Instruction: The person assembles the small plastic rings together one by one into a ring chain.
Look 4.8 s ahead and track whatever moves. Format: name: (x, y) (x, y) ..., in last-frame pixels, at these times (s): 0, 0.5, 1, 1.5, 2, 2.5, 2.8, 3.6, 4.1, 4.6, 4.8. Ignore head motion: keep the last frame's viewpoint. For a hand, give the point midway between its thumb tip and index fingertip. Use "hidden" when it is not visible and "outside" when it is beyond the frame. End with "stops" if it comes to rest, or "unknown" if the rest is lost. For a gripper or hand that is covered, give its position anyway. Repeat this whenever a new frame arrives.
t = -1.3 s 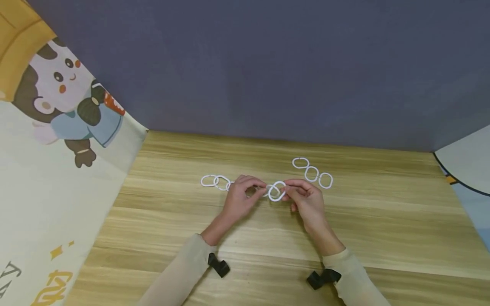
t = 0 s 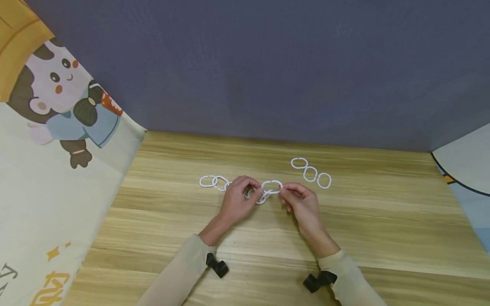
white plastic ring chain: (230, 186) (229, 189) (232, 186) (234, 183) (237, 178) (239, 174) (241, 172) (240, 172) (238, 176) (228, 190) (228, 186)
white plastic ring: (272, 187) (268, 189) (271, 186) (273, 183) (276, 177) (278, 172) (278, 169) (279, 169) (278, 175) (270, 195) (270, 190)
white plastic ring: (324, 180) (324, 180) (324, 180) (324, 180) (324, 180) (335, 156) (337, 151) (335, 141) (324, 149) (296, 189) (289, 183)
left hand: (264, 190) (260, 192) (264, 188) (266, 186) (269, 180) (271, 175) (273, 172) (273, 172) (271, 177) (263, 196) (263, 192)
right hand: (283, 190) (281, 194) (309, 176) (332, 169) (338, 168) (338, 163) (340, 160) (336, 152) (322, 157) (306, 187) (299, 184)

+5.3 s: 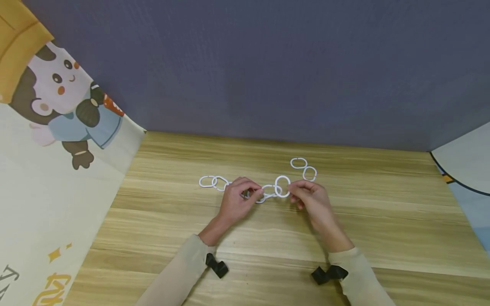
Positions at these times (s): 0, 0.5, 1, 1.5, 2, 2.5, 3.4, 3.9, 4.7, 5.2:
right hand: (292, 189) (289, 191) (290, 190) (290, 189) (291, 190) (289, 191) (283, 193) (283, 192) (317, 174) (322, 168)

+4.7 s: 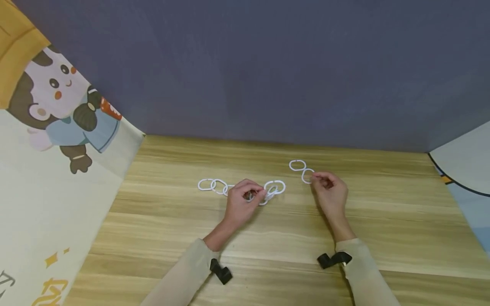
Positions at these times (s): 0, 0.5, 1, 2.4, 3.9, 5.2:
white plastic ring: (308, 176) (308, 176) (308, 173) (312, 169) (300, 166) (279, 176)
right hand: (316, 177) (321, 170) (319, 168) (321, 163) (313, 168) (291, 180)

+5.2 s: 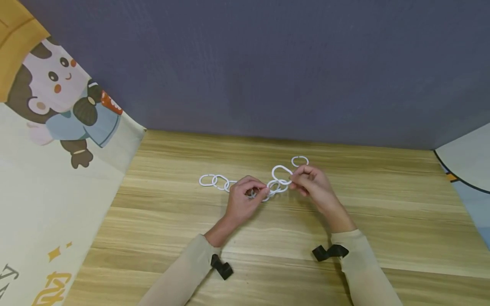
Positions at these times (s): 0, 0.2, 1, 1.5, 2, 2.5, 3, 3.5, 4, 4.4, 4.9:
white plastic ring: (283, 175) (281, 177) (282, 176) (282, 174) (278, 174) (276, 174) (271, 179) (274, 173) (280, 181) (280, 179) (278, 175)
right hand: (295, 179) (293, 181) (292, 183) (292, 180) (289, 183) (286, 181) (282, 188) (285, 181) (289, 174) stops

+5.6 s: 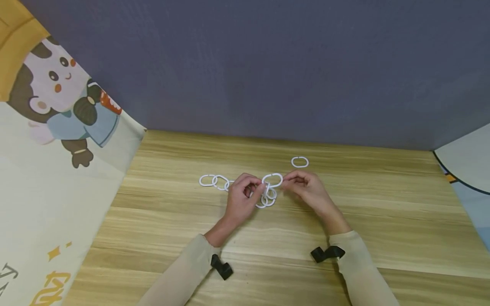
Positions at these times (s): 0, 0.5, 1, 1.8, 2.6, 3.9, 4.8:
white plastic ring: (300, 162) (300, 162) (300, 162) (300, 160) (306, 166) (310, 161) (308, 156)
right hand: (286, 183) (298, 171) (308, 165) (308, 166) (311, 171) (319, 162) (316, 161)

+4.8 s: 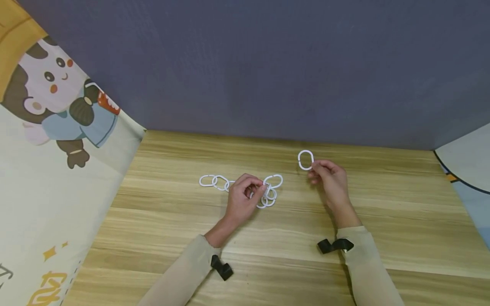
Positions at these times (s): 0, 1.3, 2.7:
white plastic ring: (305, 160) (284, 170) (294, 177)
right hand: (315, 164) (294, 176) (301, 173)

